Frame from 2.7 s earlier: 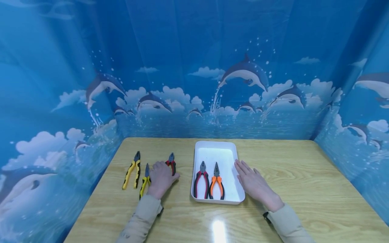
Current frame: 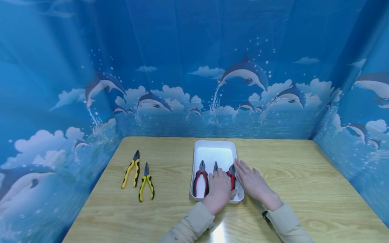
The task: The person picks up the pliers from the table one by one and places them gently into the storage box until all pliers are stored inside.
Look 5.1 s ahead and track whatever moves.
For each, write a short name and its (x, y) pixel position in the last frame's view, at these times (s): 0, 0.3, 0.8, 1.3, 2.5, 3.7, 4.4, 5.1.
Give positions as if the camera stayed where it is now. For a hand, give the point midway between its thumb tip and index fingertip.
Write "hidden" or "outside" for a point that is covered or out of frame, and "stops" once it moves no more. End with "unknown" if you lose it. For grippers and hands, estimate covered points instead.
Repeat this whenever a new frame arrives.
yellow and black needle-nose pliers: (146, 180) (146, 180) (146, 180) (146, 180) hidden (155, 175) (166, 170) (165, 169)
left hand: (229, 184) (231, 185) (226, 175) (214, 171) (157, 172) (154, 184) (164, 178) (165, 177)

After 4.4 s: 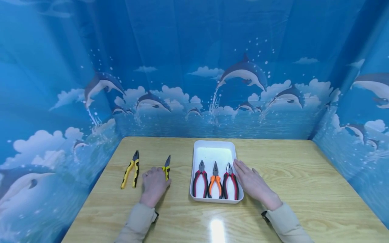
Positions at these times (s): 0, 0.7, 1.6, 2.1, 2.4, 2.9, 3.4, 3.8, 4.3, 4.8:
yellow and black needle-nose pliers: (165, 170) (165, 169) (168, 165) (176, 162) (183, 160) (195, 157) (204, 162) stops
left hand: (164, 178) (164, 178) (168, 170) (175, 166) (183, 165) (194, 160) (202, 166) (205, 167) (206, 172) (206, 171)

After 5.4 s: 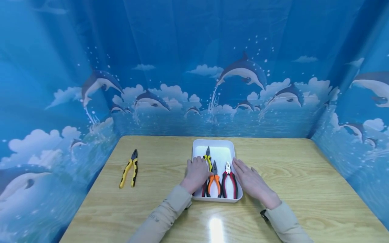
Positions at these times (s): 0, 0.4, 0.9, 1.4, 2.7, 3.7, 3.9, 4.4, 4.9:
yellow and black broad-jaw pliers: (132, 165) (132, 165) (132, 165) (132, 165) (132, 165) (136, 165) (138, 164) (144, 164) (152, 163)
left hand: (208, 169) (207, 162) (201, 158) (177, 153) (130, 174) (133, 175) (135, 174) (141, 173) (150, 173)

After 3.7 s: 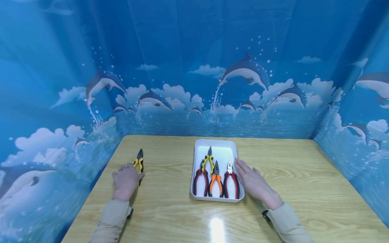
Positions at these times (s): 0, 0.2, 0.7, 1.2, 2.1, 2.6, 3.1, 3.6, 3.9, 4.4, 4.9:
yellow and black broad-jaw pliers: (138, 164) (141, 163) (146, 163) (154, 162) (168, 163) (170, 163) (169, 163) (168, 162) (170, 157) (177, 156) (190, 155)
left hand: (136, 174) (137, 173) (144, 172) (152, 172) (166, 171) (169, 172) (167, 172) (167, 170) (169, 166) (175, 166) (187, 164)

